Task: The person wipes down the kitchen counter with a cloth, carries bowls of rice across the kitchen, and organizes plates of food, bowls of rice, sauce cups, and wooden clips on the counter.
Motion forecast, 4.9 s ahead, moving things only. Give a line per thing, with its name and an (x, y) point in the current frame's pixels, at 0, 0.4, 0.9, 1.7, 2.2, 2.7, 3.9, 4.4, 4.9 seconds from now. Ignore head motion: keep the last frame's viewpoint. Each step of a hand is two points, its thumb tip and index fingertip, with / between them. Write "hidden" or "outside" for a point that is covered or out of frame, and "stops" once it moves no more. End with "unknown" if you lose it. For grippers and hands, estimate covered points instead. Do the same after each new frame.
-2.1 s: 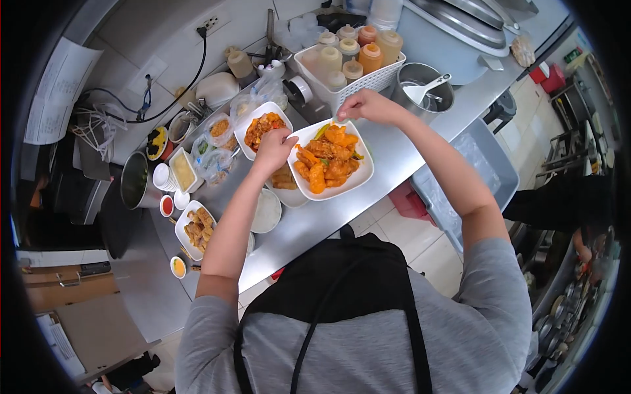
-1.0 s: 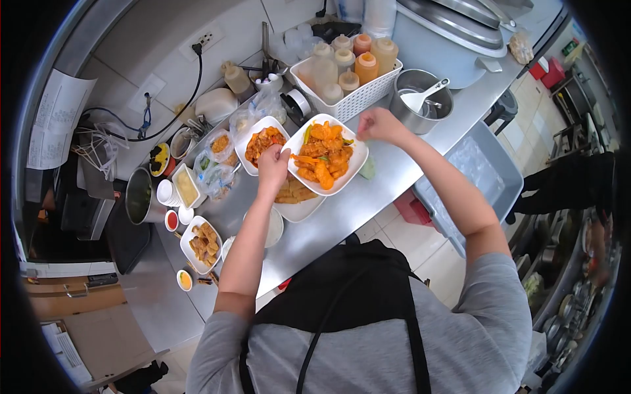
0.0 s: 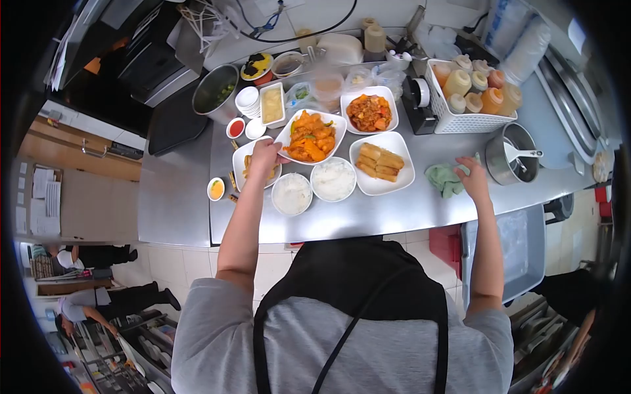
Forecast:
green cloth: (445, 179) (446, 179) (465, 165) stops
small cup of yellow sauce: (216, 189) (216, 189) (215, 190) (199, 166) (210, 149) (217, 143) stops
white square plate of fried pieces: (250, 165) (250, 165) (250, 165) (250, 165) (250, 165) (253, 164) (256, 155) stops
left hand: (282, 142)/(283, 144) (287, 153)/(288, 155) (215, 200)/(198, 188) (198, 178)/(190, 154) (208, 160)/(204, 137) (219, 152)/(218, 146) (247, 178)/(251, 162) (248, 157)/(250, 147) (236, 171)/(234, 164)
right hand: (458, 169)/(460, 159) (455, 180)/(455, 171) (461, 155)/(462, 138) (227, 152)/(229, 147) (224, 187)/(226, 181) (243, 195)/(241, 189) (245, 182)/(243, 178) stops

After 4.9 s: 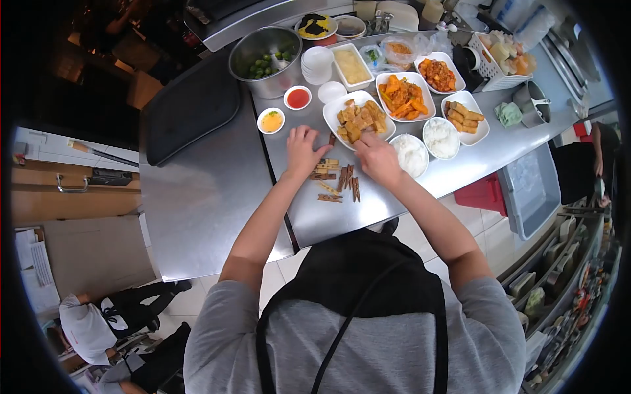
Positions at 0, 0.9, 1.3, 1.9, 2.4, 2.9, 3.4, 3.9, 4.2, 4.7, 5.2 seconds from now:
brown wooden clip: hidden (368, 201) (419, 228) (377, 221) (373, 214) (370, 210) (379, 212) (364, 195) (372, 238) (407, 209) (429, 200)
left hand: (326, 145)/(321, 136) (362, 207)/(365, 199) (370, 253)/(364, 235) (350, 255)/(344, 225) (344, 259)/(341, 237) (341, 259)/(338, 241) (341, 258)/(339, 242) (343, 259)/(340, 243) (343, 257)/(341, 240) (351, 258)/(345, 241) (352, 257)/(344, 239)
right hand: (363, 154)/(362, 150) (376, 209)/(375, 201) (419, 236)/(421, 231) (383, 226)/(381, 221) (377, 212)/(377, 210) (375, 205)/(375, 205) (383, 211)/(381, 212) (366, 204)/(373, 195) (382, 243)/(381, 237) (411, 216)/(409, 209) (431, 203)/(438, 192)

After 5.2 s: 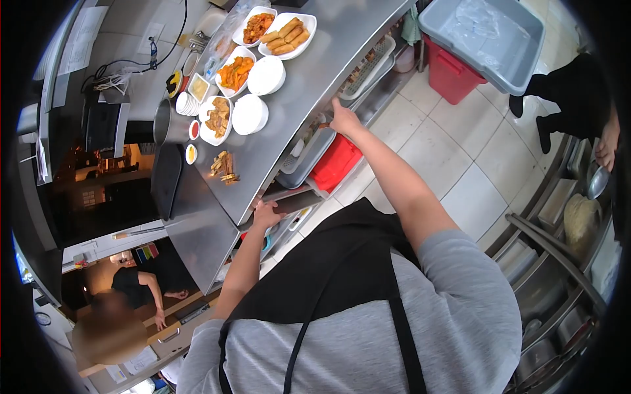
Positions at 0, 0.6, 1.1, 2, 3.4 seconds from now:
brown wooden clip: (323, 125) (338, 120) (323, 148) (297, 198) hidden
left hand: (285, 216)/(275, 204) (286, 213)/(276, 202) (285, 214)/(276, 203) (279, 218)/(272, 203) (280, 132)/(289, 118)
right hand: (324, 127)/(332, 110) (345, 119)/(341, 114) (334, 119)/(333, 120) (302, 198)/(302, 195) (388, 4)/(386, 6)

